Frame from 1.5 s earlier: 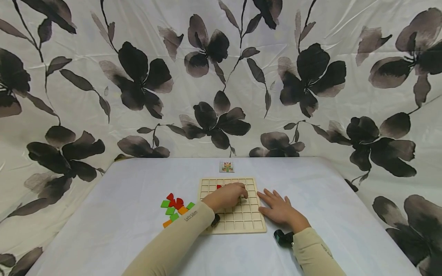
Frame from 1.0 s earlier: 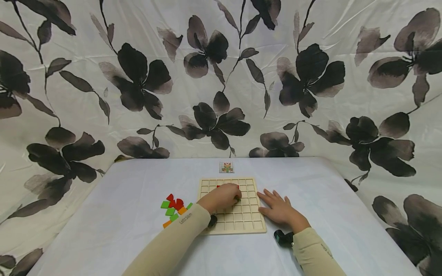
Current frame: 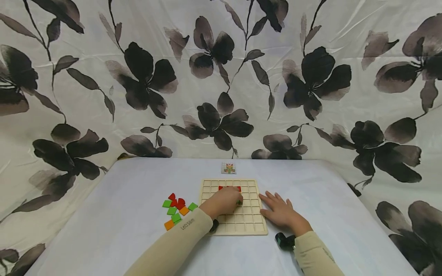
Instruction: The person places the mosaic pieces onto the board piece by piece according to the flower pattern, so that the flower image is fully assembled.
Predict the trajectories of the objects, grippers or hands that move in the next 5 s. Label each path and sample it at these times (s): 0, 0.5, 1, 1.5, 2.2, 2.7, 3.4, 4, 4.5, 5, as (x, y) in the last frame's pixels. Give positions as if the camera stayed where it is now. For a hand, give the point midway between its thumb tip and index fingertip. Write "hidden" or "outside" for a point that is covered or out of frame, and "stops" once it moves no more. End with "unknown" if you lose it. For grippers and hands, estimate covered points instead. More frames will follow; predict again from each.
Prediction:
green square tile: (193, 206) (193, 206) (193, 206) (193, 204) (221, 204) (230, 209) stops
red quarter-circle tile: (182, 202) (182, 202) (182, 202) (182, 202) (182, 202) (182, 202) (182, 202) (182, 202) (180, 200) (195, 198)
left hand: (232, 203) (203, 192) (186, 203) (187, 206) (215, 204) (224, 209) (220, 210) (180, 197) (175, 200) (192, 197)

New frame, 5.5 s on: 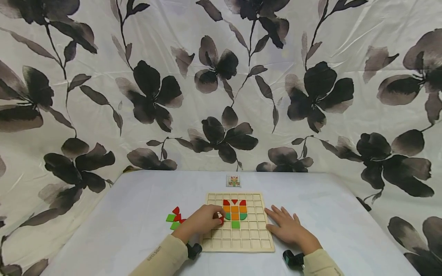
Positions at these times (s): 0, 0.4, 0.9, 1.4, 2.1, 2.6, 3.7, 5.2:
red quarter-circle tile: (176, 211) (176, 211) (176, 211) (176, 211) (177, 209) (177, 209) (232, 211) (244, 224)
left hand: (217, 218) (224, 221) (221, 220) (220, 222) (184, 204) (172, 209) (227, 209) (235, 219)

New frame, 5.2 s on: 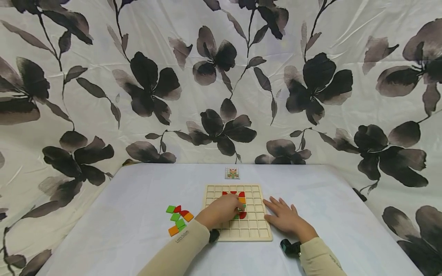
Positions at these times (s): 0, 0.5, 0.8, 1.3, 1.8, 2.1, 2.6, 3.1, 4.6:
green square tile: (171, 209) (171, 209) (171, 209) (171, 209) (184, 205) (204, 208) (218, 212) stops
left hand: (234, 210) (211, 203) (193, 201) (166, 208) (181, 206) (200, 208) (214, 213) (214, 215) (169, 217)

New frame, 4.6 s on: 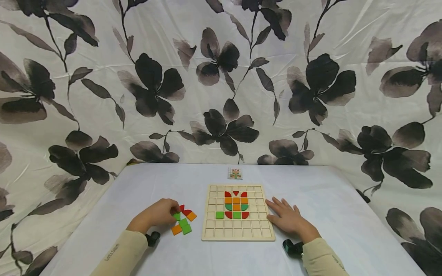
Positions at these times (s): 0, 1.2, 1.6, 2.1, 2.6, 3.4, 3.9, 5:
green square tile: (177, 216) (238, 206) (249, 209) (254, 216) stops
left hand: (172, 216) (233, 207) (244, 208) (247, 214) (245, 216) (199, 198) (177, 213) (178, 220)

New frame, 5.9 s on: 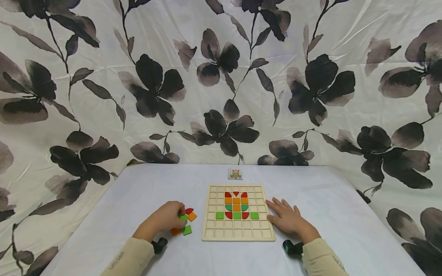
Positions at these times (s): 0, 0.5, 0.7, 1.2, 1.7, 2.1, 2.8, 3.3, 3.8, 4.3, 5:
green square tile: (184, 218) (230, 219) (238, 220) (238, 224) stops
orange square tile: (192, 217) (192, 217) (192, 217) (192, 217) (192, 217) (192, 217) (218, 217) (229, 223) stops
orange square tile: (176, 231) (176, 231) (176, 231) (176, 231) (176, 231) (176, 231) (176, 231) (176, 231) (176, 231) (176, 231) (192, 219)
left hand: (180, 218) (223, 220) (232, 221) (232, 227) (209, 217) (187, 217) (213, 218) (223, 224) (213, 221) (177, 224) (188, 220)

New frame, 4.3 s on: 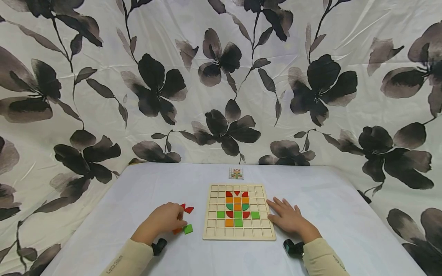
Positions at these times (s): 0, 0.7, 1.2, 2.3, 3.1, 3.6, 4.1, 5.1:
orange square tile: (178, 229) (193, 218) (232, 214) (248, 223) stops
red quarter-circle tile: (189, 209) (189, 209) (189, 209) (189, 209) (190, 209) (195, 211) (215, 216) (220, 223)
left hand: (179, 222) (189, 218) (227, 214) (239, 222) (183, 211) (188, 210) (211, 214) (217, 218)

